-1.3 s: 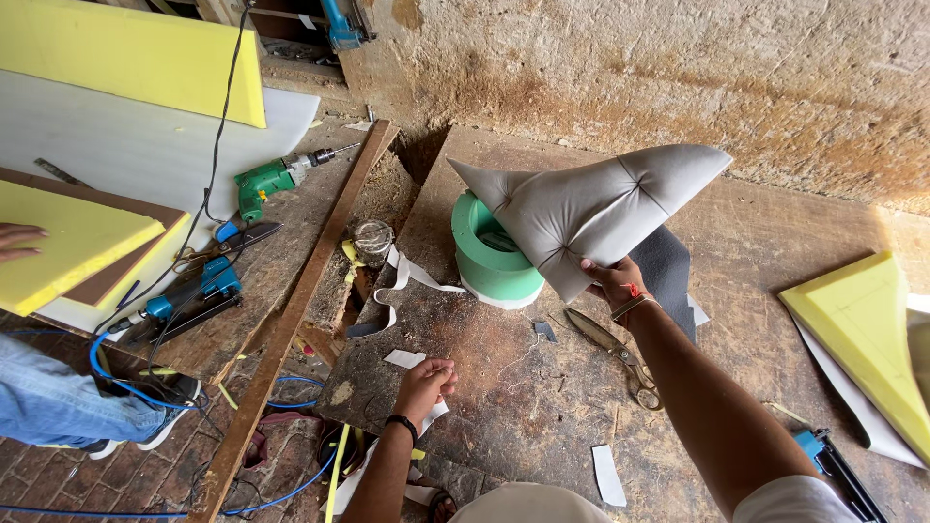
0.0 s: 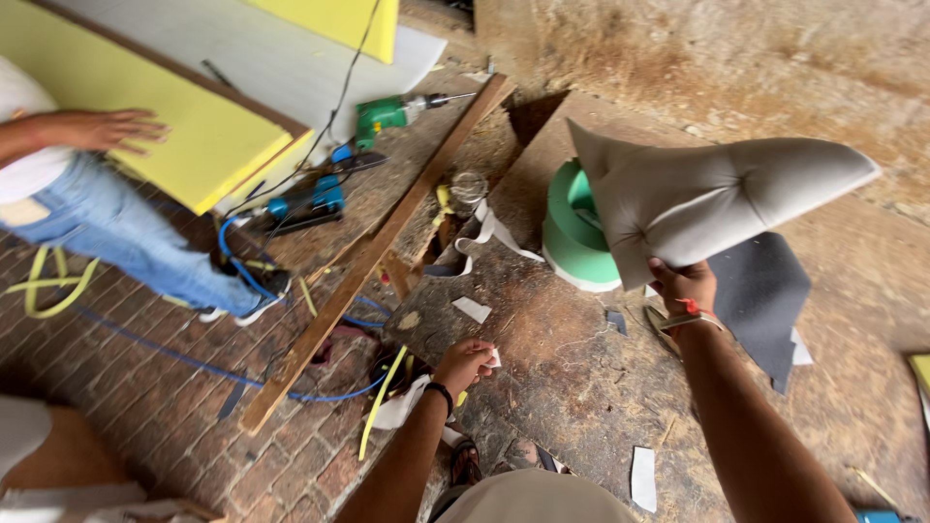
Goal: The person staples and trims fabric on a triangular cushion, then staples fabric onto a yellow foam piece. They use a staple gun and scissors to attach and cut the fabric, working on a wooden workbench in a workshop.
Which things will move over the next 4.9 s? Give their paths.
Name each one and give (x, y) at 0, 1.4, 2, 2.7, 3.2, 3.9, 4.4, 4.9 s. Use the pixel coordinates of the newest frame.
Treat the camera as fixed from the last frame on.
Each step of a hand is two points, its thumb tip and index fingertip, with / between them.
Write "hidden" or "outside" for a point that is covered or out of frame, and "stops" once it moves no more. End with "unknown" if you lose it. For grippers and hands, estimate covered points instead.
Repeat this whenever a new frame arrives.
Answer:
grey tufted triangular cushion: (697, 196) (507, 365) (478, 395) (479, 401) (551, 402) (446, 447) outside (280, 512)
left hand: (487, 352)/(492, 348) (420, 472)/(401, 433) outside outside outside outside outside outside
right hand: (653, 261)/(665, 245) (559, 402)/(553, 383) (510, 437)/(527, 408) (514, 441)/(547, 405) (593, 433)/(612, 409) (494, 492)/(506, 440) outside/(364, 515) outside/(310, 483)

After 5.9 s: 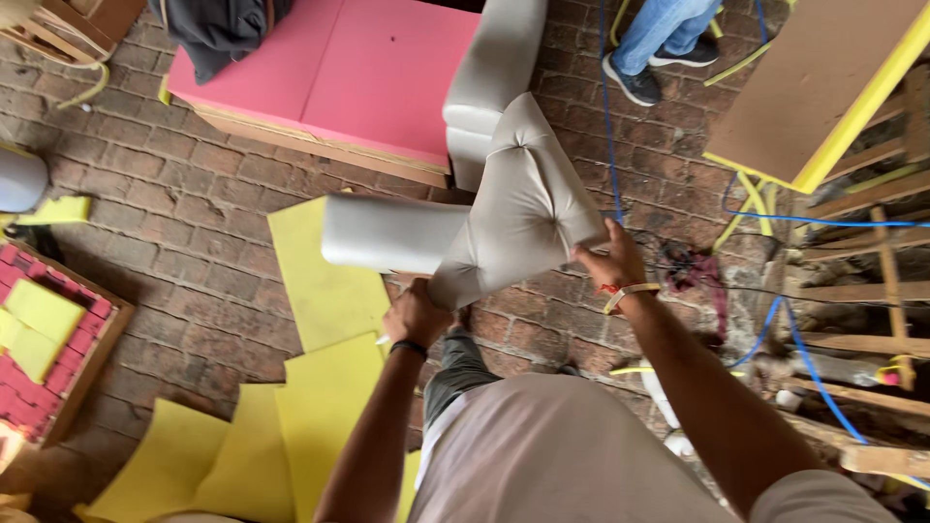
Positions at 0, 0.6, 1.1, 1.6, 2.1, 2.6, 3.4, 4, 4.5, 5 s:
grey tufted triangular cushion: (516, 203) (459, 159) (416, 110) (373, 65) (373, 65) (373, 65) hidden hidden hidden hidden
left hand: (446, 310)/(427, 288) (418, 250)/(397, 236) (422, 175)/(395, 175) (443, 192)/(438, 195) (449, 211)/(453, 209) (537, 351)/(575, 368) unknown
right hand: (575, 249)/(605, 222) (534, 263)/(550, 255) (515, 285)/(527, 282) (535, 300)/(546, 299) (507, 279)/(518, 275) (559, 364)/(566, 357) outside outside outside outside

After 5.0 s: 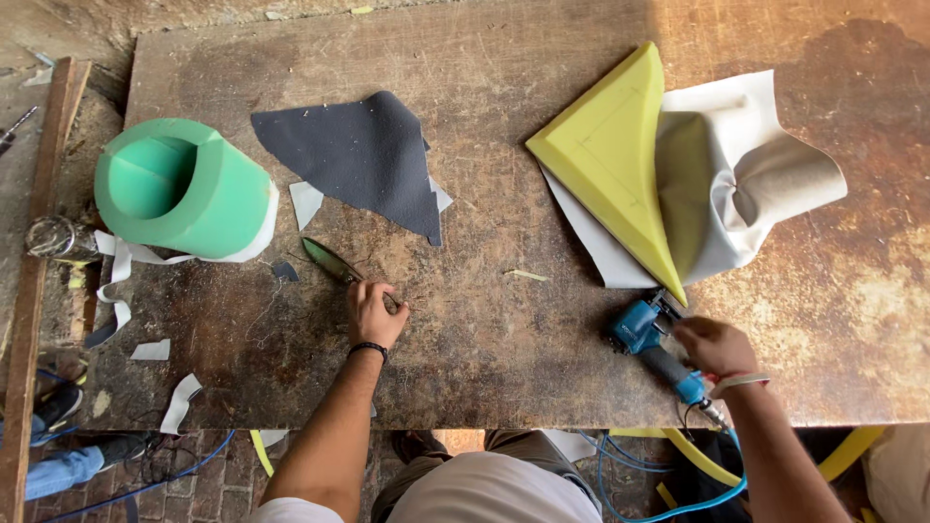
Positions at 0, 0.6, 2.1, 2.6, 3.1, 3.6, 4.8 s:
large metal scissors: (353, 276) (267, 329) (186, 361) stops
yellow triangular foam piece: (613, 157) (610, 149) (380, 375) stops
light grey fabric sheet with dark backing: (719, 182) (719, 182) (687, 177) (435, 282) (309, 309) (402, 255) (480, 263)
left hand: (404, 307)/(390, 292) (325, 374)/(315, 359) (289, 436)/(286, 446) (351, 312)/(372, 308) (391, 397)/(393, 372) (345, 385)/(359, 375) (360, 333)/(366, 338)
right hand: (669, 333)/(675, 323) (637, 246)/(667, 237) (601, 261)/(616, 235) (423, 388)/(410, 389) (491, 220)/(502, 222) (544, 367)/(547, 363) (642, 338)/(631, 323)

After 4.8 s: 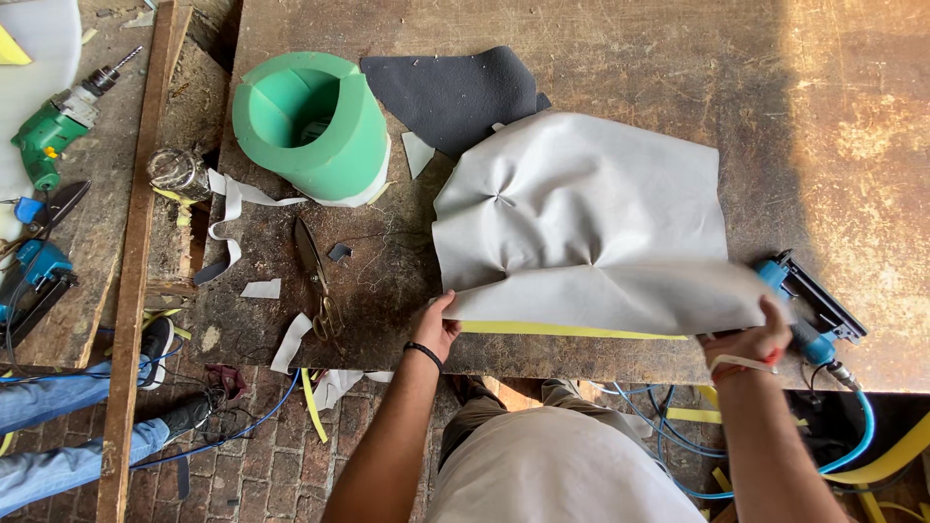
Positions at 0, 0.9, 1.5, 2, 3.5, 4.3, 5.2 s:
light grey fabric sheet with dark backing: (581, 225) (580, 241) (585, 207) (592, 208) (571, 208) (577, 209) (579, 219)
left hand: (450, 291)/(453, 297) (431, 327)/(433, 319) (458, 241)/(436, 217) (510, 274)/(493, 243) (480, 340)/(487, 347) (491, 301)/(495, 289) (487, 292)/(497, 294)
right hand: (758, 303)/(738, 291) (677, 329)/(680, 330) (600, 277)/(605, 253) (521, 290)/(514, 253) (502, 289)/(497, 289) (502, 288)/(503, 283) (486, 319)/(491, 325)

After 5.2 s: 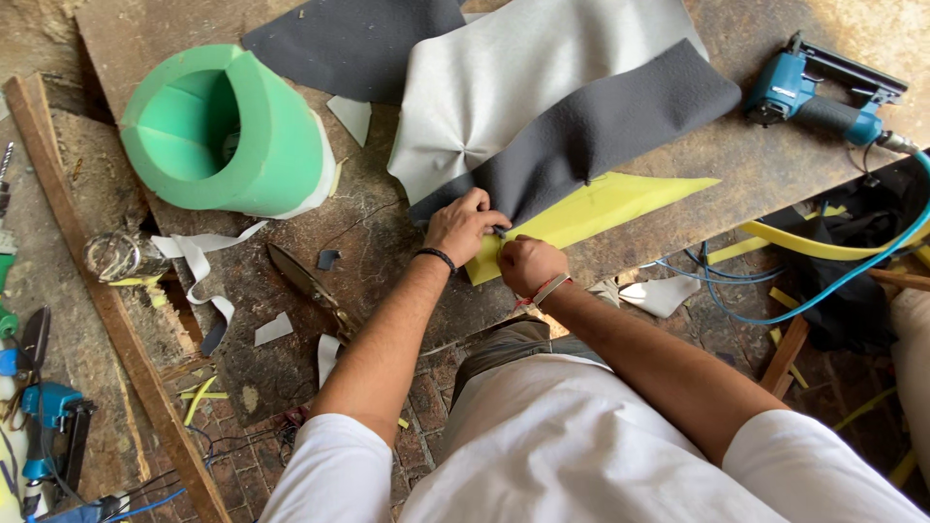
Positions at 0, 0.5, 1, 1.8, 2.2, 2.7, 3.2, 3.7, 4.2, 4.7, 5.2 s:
blue pneumatic staple gun: (821, 96) (812, 96) (744, 174) (549, 259) (534, 257) (540, 248) (529, 249) (543, 252) (530, 239) (647, 273) (809, 98)
light grey fabric sheet with dark backing: (552, 109) (577, 72) (560, 80) (541, 97) (543, 101) (549, 107) (550, 106) (541, 113) (542, 109) (540, 98) (585, 58)
left hand: (491, 229)/(502, 226) (481, 241)/(484, 239) (489, 241)/(492, 237) (517, 224)/(514, 235) (519, 222)/(514, 222) (517, 231)/(523, 226) (519, 230)/(526, 223) (516, 229)/(524, 225) (517, 228)/(524, 218) (508, 228)/(513, 219) (480, 228)/(483, 224)
right hand: (502, 256)/(509, 259) (747, 141)/(795, 93) (712, 201)/(734, 194) (542, 271)/(555, 278) (536, 272)/(546, 275) (542, 264)/(548, 273) (538, 267)/(548, 277) (548, 269)/(547, 268) (538, 257)/(546, 269) (632, 280)/(642, 288) (785, 141)/(808, 74)

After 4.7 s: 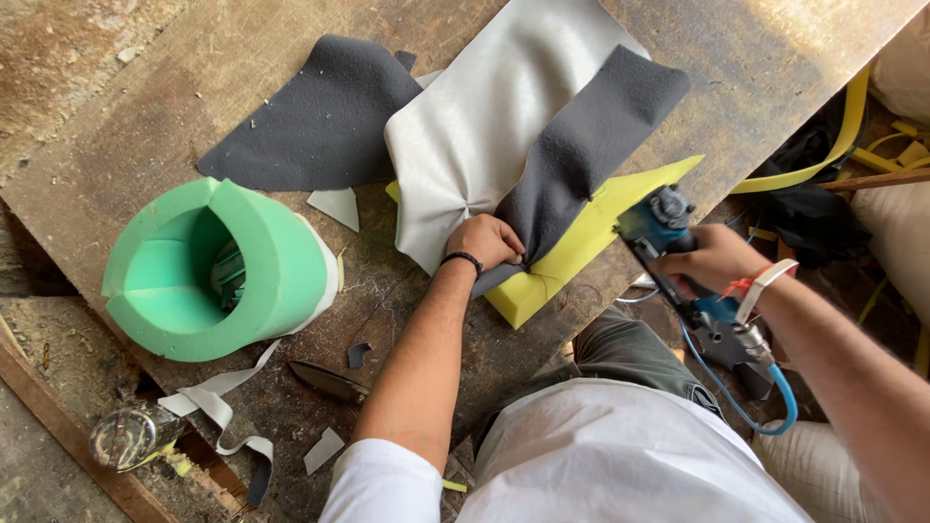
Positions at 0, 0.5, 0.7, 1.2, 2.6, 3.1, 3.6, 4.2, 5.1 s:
blue pneumatic staple gun: (680, 261) (744, 60) (743, 27) (761, 33) stops
light grey fabric sheet with dark backing: (526, 134) (483, 151) (475, 166) (489, 95) stops
left hand: (520, 261)/(521, 251) (490, 270)/(492, 265) (485, 279)/(483, 273) (584, 198)/(578, 194) (905, 218)/(896, 219) (819, 199)/(813, 202) (851, 181)/(845, 188) (871, 224)/(858, 221) (586, 285)/(580, 281)
right hand: (658, 270)/(669, 275) (732, 102)/(728, 40) (709, 78)/(701, 26) (742, 257)/(744, 250) (923, 379)/(917, 375) unknown

